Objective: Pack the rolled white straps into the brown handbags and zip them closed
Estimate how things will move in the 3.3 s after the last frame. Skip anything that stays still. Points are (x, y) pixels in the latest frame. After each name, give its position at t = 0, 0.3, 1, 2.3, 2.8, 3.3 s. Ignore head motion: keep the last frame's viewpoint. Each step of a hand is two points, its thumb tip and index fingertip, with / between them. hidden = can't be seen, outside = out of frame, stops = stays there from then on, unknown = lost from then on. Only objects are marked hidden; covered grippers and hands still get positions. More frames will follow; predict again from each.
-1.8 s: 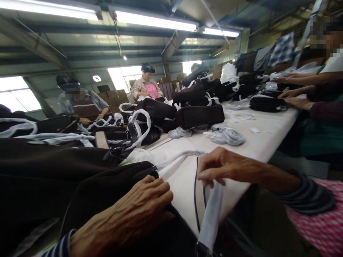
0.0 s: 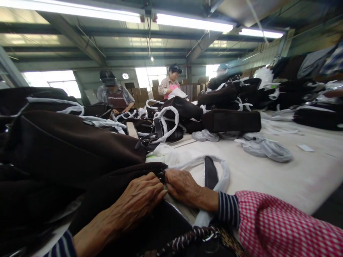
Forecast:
dark brown handbag with leopard charm: (131, 214) (135, 210) (138, 200) hidden hidden (136, 201)
white sticker backing strip: hidden hidden hidden hidden (81, 226) (58, 205)
left hand: (165, 191)/(158, 200) (164, 196)/(165, 194) (177, 205)/(172, 202) unknown
right hand: (169, 186)/(167, 183) (179, 196)/(180, 198) unknown

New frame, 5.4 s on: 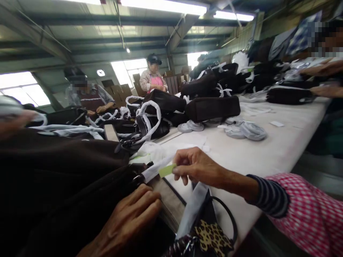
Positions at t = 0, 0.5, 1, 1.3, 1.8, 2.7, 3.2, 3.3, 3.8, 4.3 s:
dark brown handbag with leopard charm: hidden hidden (111, 225) (109, 224) (109, 224) (122, 217) (128, 199) (125, 204) (123, 209) (119, 211)
small green sticker: (167, 171) (165, 188) (161, 192) hidden hidden hidden hidden hidden hidden hidden
right hand: (174, 173)/(176, 171) (168, 193)/(170, 193) (167, 195)/(170, 197) (156, 197)/(158, 201) (157, 191)/(156, 194) (178, 204)/(170, 205) (174, 206)/(170, 205) (175, 205)/(170, 205) (161, 156)/(157, 158) (165, 147)/(163, 149)

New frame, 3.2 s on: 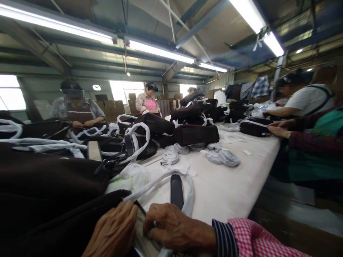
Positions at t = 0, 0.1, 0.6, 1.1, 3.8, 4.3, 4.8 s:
dark brown handbag with leopard charm: (99, 232) (94, 240) (89, 248) (84, 250) hidden (94, 236) (94, 238)
rolled white strap: (226, 156) (226, 156) (226, 156) (226, 156) (221, 156) (217, 160) (211, 166)
right hand: (151, 240)/(146, 239) (152, 238)/(146, 239) (144, 180)/(140, 182) (150, 170)/(148, 172) (223, 162)/(224, 164) unknown

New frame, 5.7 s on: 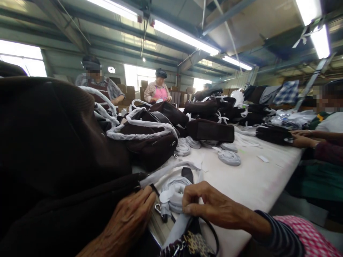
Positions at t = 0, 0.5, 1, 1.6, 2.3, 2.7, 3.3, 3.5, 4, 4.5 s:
dark brown handbag with leopard charm: (110, 225) (113, 224) (99, 244) (102, 240) (119, 219) (127, 215) (169, 183) stops
rolled white strap: (178, 194) (180, 197) (179, 196) (176, 197) (180, 196) (182, 195) (222, 183) (227, 186) (226, 185) (231, 186)
left hand: (143, 211)/(155, 198) (146, 211)/(157, 201) (147, 206)/(157, 198) (146, 208)/(156, 197) (144, 211)/(151, 196) (151, 203)/(159, 195) (210, 184)/(209, 179) (216, 182)/(214, 177) (216, 175)/(206, 175) (229, 175)/(213, 179)
right hand: (185, 213)/(190, 216) (177, 198)/(180, 199) (187, 200)/(191, 203) (178, 216)/(182, 223) (180, 190)/(183, 189) (184, 189)/(185, 189) (221, 172)/(224, 174) (230, 169)/(231, 172) outside unknown

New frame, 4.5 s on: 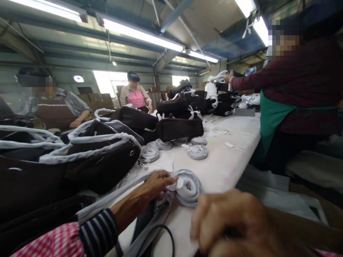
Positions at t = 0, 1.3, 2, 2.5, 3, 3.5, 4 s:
left hand: (181, 177)/(172, 183) (186, 178)/(182, 180) (179, 183)/(174, 180) (178, 187)/(174, 181) (177, 185)/(174, 183) (176, 195)/(178, 202) (183, 212)/(190, 210)

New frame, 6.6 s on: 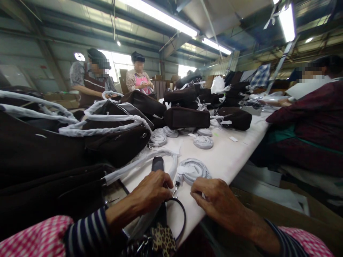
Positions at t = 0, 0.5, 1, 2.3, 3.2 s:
left hand: (169, 193)/(172, 189) (168, 188)/(168, 190) (159, 186)/(154, 197) (170, 181)/(175, 185) (173, 187)/(179, 189)
right hand: (194, 193)/(194, 199) (188, 189)/(187, 192) (193, 177)/(197, 183) (196, 194)/(193, 195) (184, 187)/(181, 192)

